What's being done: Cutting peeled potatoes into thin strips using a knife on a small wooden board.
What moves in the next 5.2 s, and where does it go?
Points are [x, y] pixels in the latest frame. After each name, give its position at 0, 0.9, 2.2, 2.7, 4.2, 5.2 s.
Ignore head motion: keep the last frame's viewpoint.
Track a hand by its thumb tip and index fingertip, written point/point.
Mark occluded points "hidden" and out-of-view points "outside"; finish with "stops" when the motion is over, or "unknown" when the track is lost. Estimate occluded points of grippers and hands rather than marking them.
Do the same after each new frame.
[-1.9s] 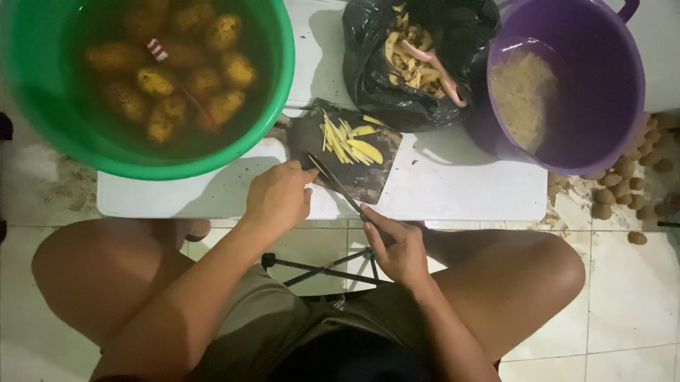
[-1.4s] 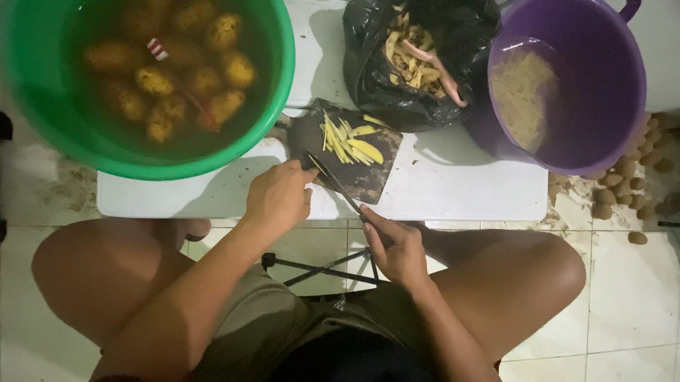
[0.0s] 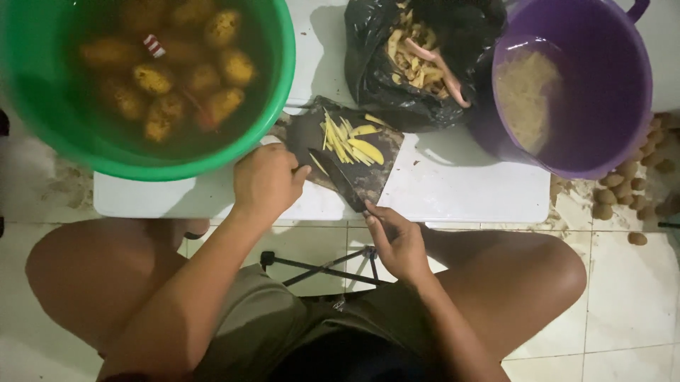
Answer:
kitchen knife: [354, 198] [362, 200] [439, 205] [450, 208] [360, 187] [354, 196]
flat potato slice: [368, 151] [368, 151] [369, 170] hidden [309, 156] [315, 180]
pile of thin potato strips: [340, 140] [340, 140] hidden [366, 156] [335, 145] [335, 145]
left hand: [303, 169]/[290, 170] [303, 159]/[305, 149] [354, 159]/[361, 159] [368, 166]/[368, 162] [309, 179]/[308, 165] [313, 180]/[308, 168]
right hand: [370, 220]/[362, 208] [380, 223]/[373, 206] [448, 230]/[447, 208] [458, 237]/[459, 215] [379, 219]/[374, 200] [372, 223]/[368, 203]

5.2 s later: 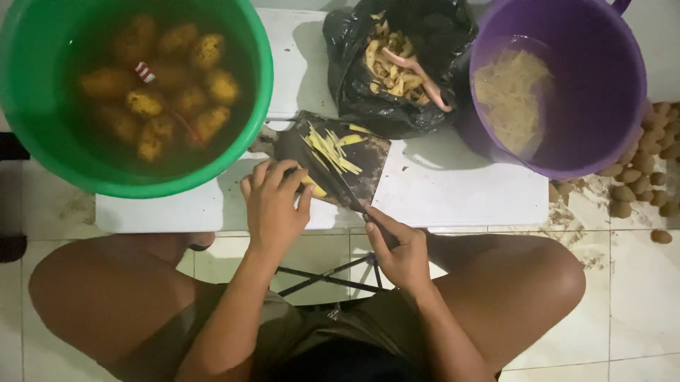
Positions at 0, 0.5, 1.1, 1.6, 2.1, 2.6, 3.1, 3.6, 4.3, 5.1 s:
kitchen knife: [352, 201] [347, 208] [346, 210] [342, 205] [342, 204] [343, 205] [344, 206] [346, 212] [352, 216] [342, 215]
left hand: [312, 186]/[307, 174] [306, 186]/[311, 182] [313, 179]/[311, 187] [309, 184]/[311, 185] [311, 184]/[308, 185] [310, 185]/[307, 186] [302, 189]/[306, 184] [306, 191]/[307, 184] [299, 192]/[310, 180] [301, 196]/[307, 188]
right hand: [371, 227]/[366, 207] [363, 235]/[356, 216] [362, 233]/[352, 215] [361, 230]/[351, 214] [362, 231]/[352, 213] [363, 232]/[352, 216] [367, 239]/[361, 218] [369, 245]/[361, 221] [376, 246]/[369, 223] [365, 246]/[358, 224]

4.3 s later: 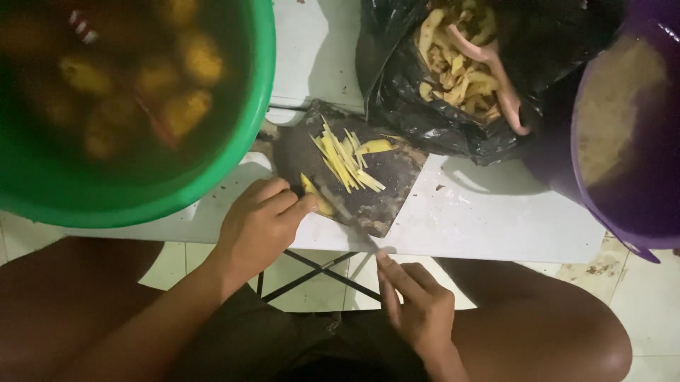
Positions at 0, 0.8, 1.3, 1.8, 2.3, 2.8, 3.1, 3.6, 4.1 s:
kitchen knife: [361, 233] [350, 232] [347, 228] [367, 232] [350, 233] [347, 231] [347, 232] [347, 233] [354, 235]
right hand: [385, 274]/[382, 251] [373, 273]/[368, 250] [367, 265]/[363, 244] [392, 273]/[389, 254] [375, 275]/[371, 251] [371, 271]/[366, 252] [370, 270]/[364, 252] [371, 271]/[366, 251] [377, 274]/[374, 254]

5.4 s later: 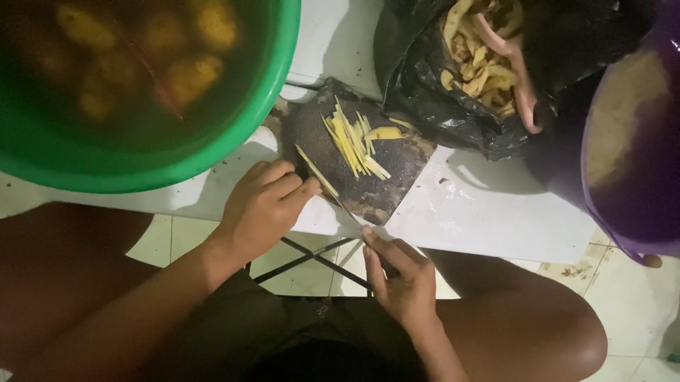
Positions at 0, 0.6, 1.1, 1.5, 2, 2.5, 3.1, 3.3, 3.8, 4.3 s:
kitchen knife: [350, 213] [379, 216] [351, 217] [349, 215] [348, 213] [358, 224] [374, 219] [376, 212] [376, 212] [376, 219]
left hand: [307, 190]/[318, 180] [305, 187]/[319, 176] [305, 188]/[315, 178] [305, 188]/[313, 181] [305, 184]/[315, 176] [305, 187]/[315, 175] [304, 186]/[314, 175] [303, 183]/[311, 173] [319, 191]/[337, 159] [338, 197]/[353, 143]
right hand: [368, 250]/[365, 233] [396, 259]/[398, 238] [370, 257]/[371, 237] [369, 254]/[368, 236] [367, 250]/[364, 231] [381, 264]/[378, 250] [393, 260]/[394, 240] [397, 248]/[396, 242] [399, 250]/[393, 238] [394, 259]/[392, 241]

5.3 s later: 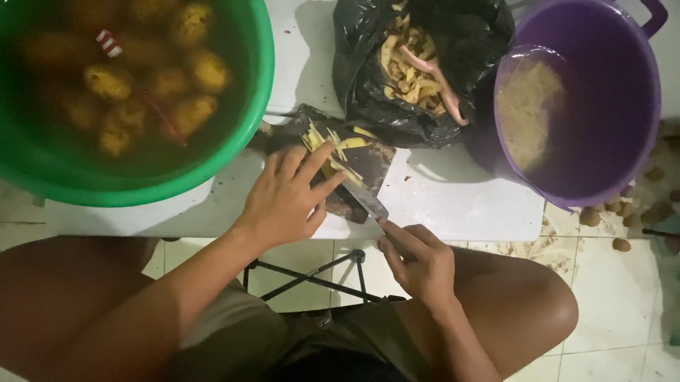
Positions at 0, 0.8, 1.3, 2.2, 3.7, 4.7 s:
kitchen knife: [369, 202] [395, 213] [334, 223] [326, 223] [332, 229] [323, 225]
pile of thin potato strips: [328, 150] [333, 159] [318, 161] stops
left hand: [318, 195]/[345, 171] [317, 184]/[323, 149] [288, 198]/[288, 200] [282, 200]/[291, 189] stops
right hand: [384, 239]/[380, 225] [404, 248]/[403, 228] [354, 256]/[346, 237] [349, 256]/[343, 238] [357, 267]/[350, 245] [347, 260]/[344, 249]

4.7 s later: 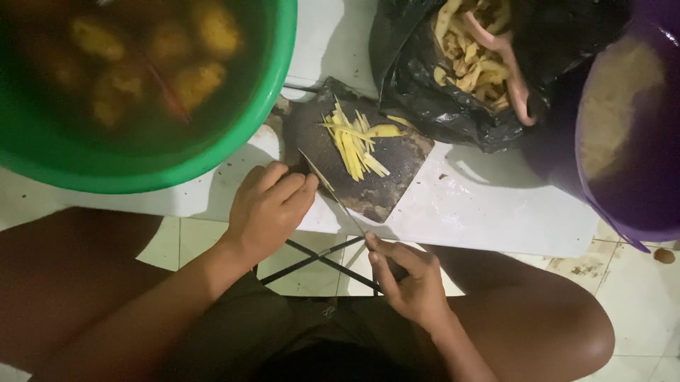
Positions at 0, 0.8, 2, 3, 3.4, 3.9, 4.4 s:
flat potato slice: [321, 179] [317, 176] [319, 182] [315, 180] [313, 177] [312, 171] [314, 166]
left hand: [309, 187]/[316, 175] [306, 185]/[314, 176] [307, 183]/[313, 176] [306, 182]/[309, 174] [307, 183]/[310, 173] [305, 179]/[309, 171] [304, 174]/[310, 167]

